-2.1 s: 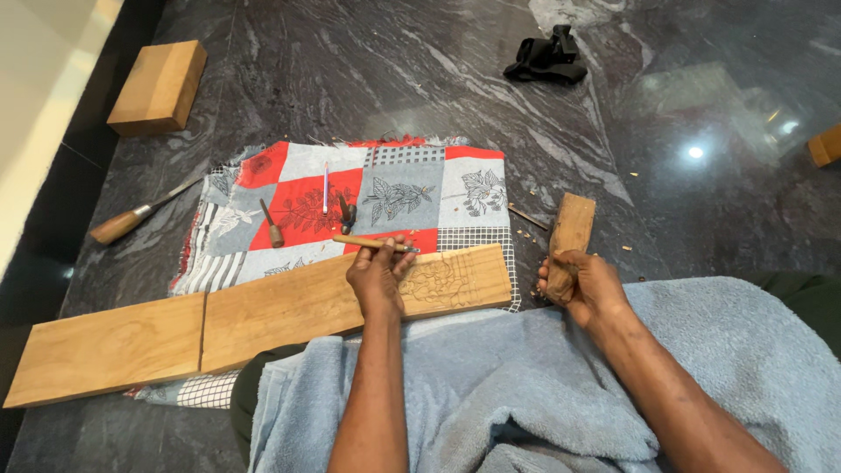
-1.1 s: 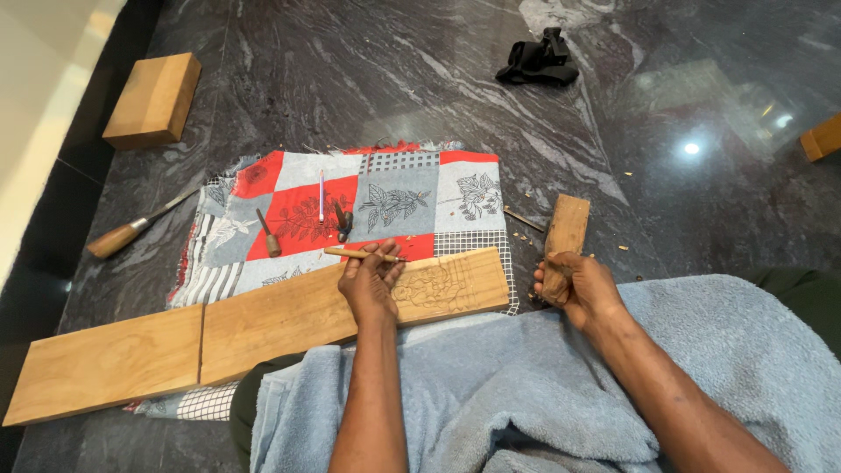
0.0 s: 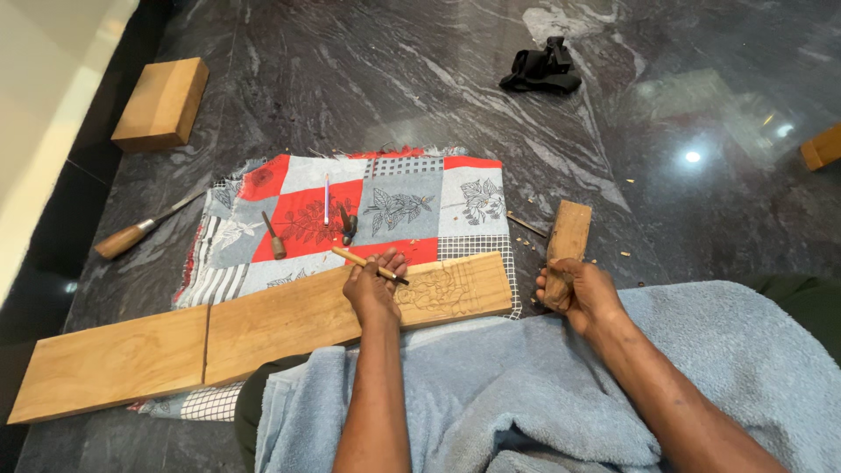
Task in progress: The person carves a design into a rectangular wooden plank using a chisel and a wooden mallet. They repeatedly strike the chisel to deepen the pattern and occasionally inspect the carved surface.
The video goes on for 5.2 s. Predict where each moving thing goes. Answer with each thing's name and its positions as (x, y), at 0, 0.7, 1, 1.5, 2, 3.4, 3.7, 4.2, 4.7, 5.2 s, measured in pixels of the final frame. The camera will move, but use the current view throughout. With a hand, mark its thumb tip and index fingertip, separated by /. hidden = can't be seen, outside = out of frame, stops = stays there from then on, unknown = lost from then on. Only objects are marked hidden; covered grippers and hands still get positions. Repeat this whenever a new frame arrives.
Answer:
slim wooden-handled chisel: (369, 265) (370, 267) (369, 267) (369, 265) (369, 266) (370, 248) (374, 251) (395, 267) (402, 269) (413, 271)
left hand: (372, 259)/(377, 256) (373, 260)/(377, 257) (371, 260)/(376, 257) (371, 259)/(377, 256) (372, 260)/(377, 257) (376, 241)/(379, 243) (384, 245)/(384, 245) (416, 267)/(410, 263) (420, 269)/(417, 267) (433, 270)/(434, 269)

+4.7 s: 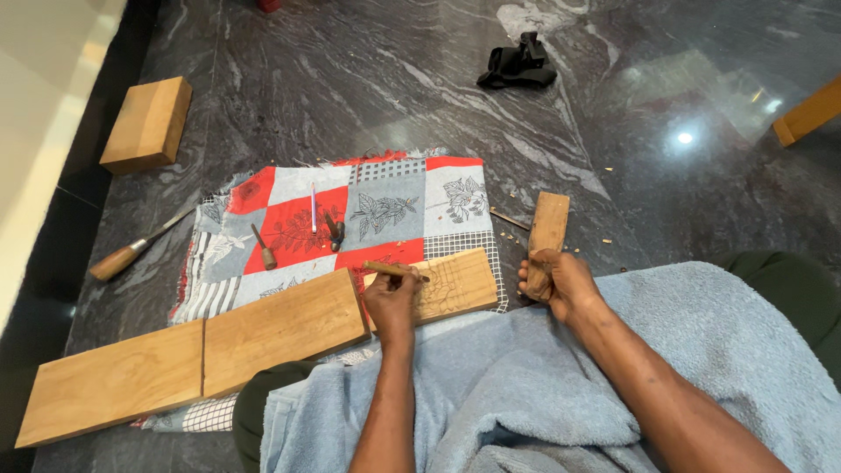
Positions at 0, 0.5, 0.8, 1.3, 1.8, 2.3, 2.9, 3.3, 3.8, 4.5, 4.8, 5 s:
slim wooden-handled chisel: (396, 271) (406, 272) (409, 273) (411, 273) (411, 271) (413, 271) (421, 272) (419, 273) (406, 271) (416, 268) stops
wooden club mallet: (545, 243) (546, 245) (547, 244) (546, 245) (546, 242) (547, 240) (404, 237) (476, 192) (530, 187) (528, 188) (470, 158) (407, 147)
left hand: (413, 270)/(410, 268) (425, 270)/(426, 269) (428, 273)/(428, 272) (427, 272)/(429, 270) (428, 271)/(428, 268) (430, 272)/(431, 270) (437, 273)/(438, 272) (434, 273)/(435, 272) (423, 269)/(425, 267) (431, 269)/(433, 267) stops
right hand: (535, 254)/(529, 257) (536, 254)/(529, 256) (536, 255)/(530, 257) (538, 255)/(533, 257) (536, 252)/(531, 253) (525, 250)/(533, 251) (465, 221)/(452, 207) (516, 238)/(519, 202) (532, 252)/(546, 222) (531, 253)/(546, 225) (493, 224)/(512, 183) (446, 209)/(463, 163)

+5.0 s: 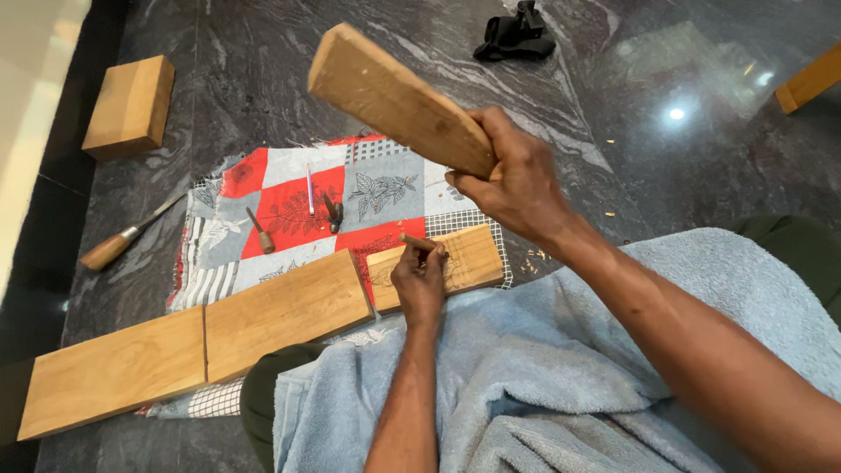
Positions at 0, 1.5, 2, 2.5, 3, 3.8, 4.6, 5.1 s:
slim wooden-handled chisel: (423, 246) (466, 256) (351, 240) (345, 255) (420, 251) (378, 219) stops
wooden club mallet: (411, 109) (510, 155) (570, 203) (576, 190) stops
carved wooden plank: (438, 267) (438, 267) (438, 267) (443, 260) (451, 196) (433, 201) stops
left hand: (437, 246)/(437, 244) (468, 249)/(469, 243) (367, 233)/(367, 230) (361, 249)/(360, 246) (421, 234)/(434, 229) (399, 212)/(398, 188) stops
right hand: (449, 179)/(465, 130) (524, 212)/(542, 172) (541, 216)/(552, 229) (492, 282)/(465, 218) (476, 261)/(509, 189) (467, 281)/(476, 197) stops

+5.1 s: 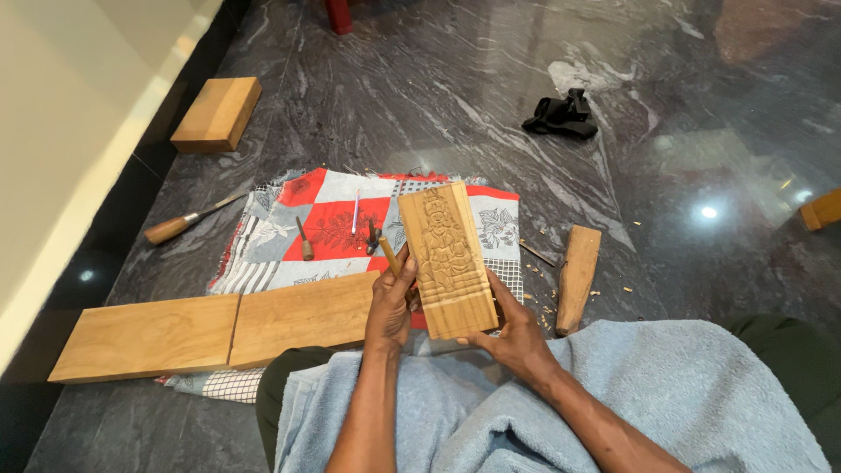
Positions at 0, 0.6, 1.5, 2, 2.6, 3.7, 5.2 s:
slim wooden-handled chisel: (394, 264) (395, 264) (394, 263) (394, 263) (398, 283) (407, 284) (362, 256)
carved wooden plank: (447, 260) (447, 260) (446, 258) (447, 257) (441, 261) (444, 303) (447, 301)
left hand: (414, 260)/(420, 242) (418, 264)/(417, 243) (418, 262)/(416, 240) (417, 261)/(416, 239) (421, 274)/(419, 261) (403, 300)/(400, 276) (376, 255)/(379, 264)
right hand: (466, 336)/(488, 268) (467, 335)/(487, 267) (466, 336)/(486, 265) (463, 335)/(485, 264) (463, 336)/(488, 262) (480, 337)/(479, 268) (531, 290)/(558, 247)

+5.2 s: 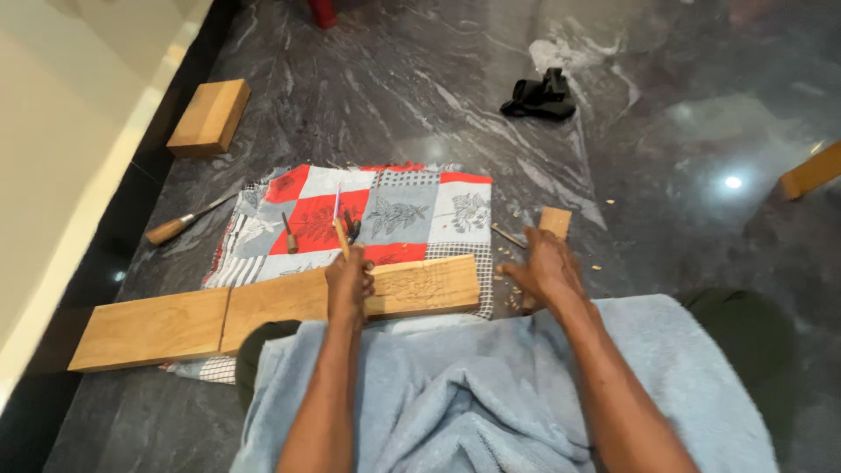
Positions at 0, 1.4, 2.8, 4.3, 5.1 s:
slim wooden-handled chisel: (346, 247) (440, 242) (420, 247) (425, 240) (426, 239)
left hand: (358, 246)/(363, 254) (436, 256)/(445, 252) (429, 252)/(426, 257) (434, 252)/(431, 238) (427, 251)/(432, 237)
right hand: (504, 272)/(530, 229) (527, 295)/(565, 281) (540, 278)/(543, 275) (546, 279)/(552, 274) (547, 278)/(554, 274)

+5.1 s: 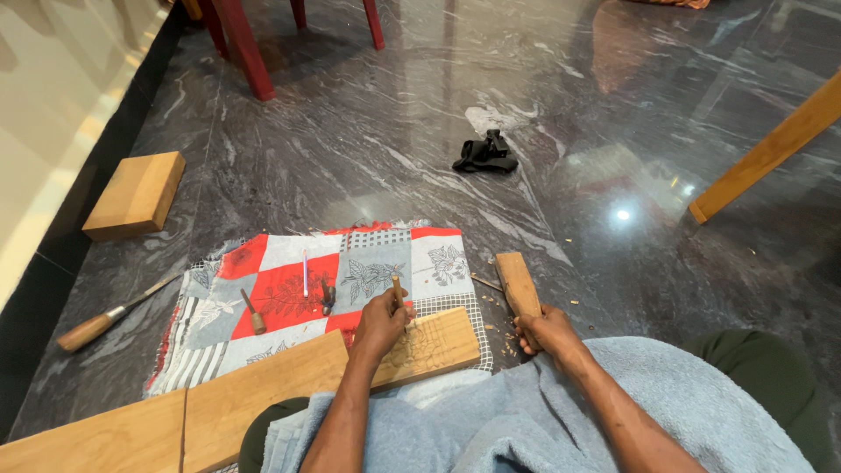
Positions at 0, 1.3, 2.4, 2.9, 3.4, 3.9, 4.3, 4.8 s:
slim wooden-handled chisel: (399, 297) (410, 311) (398, 292) (401, 294) (427, 282) (436, 292) (446, 293) (450, 295)
wooden club mallet: (520, 297) (520, 295) (518, 298) (555, 278) (573, 359) (557, 359) (550, 361) (549, 362)
left hand: (403, 308)/(404, 294) (403, 322)/(406, 319) (404, 297)/(406, 292) (405, 295)/(410, 295) (432, 290)/(428, 289) (442, 300)/(440, 296) (447, 300)/(444, 296) (449, 303)/(450, 299)
right hand: (519, 319)/(521, 314) (520, 329)/(532, 318) (514, 328)/(528, 324) (545, 310)/(549, 314) (575, 397)/(578, 396) (559, 396)/(560, 389) (554, 401)/(553, 390) (547, 395)/(551, 392)

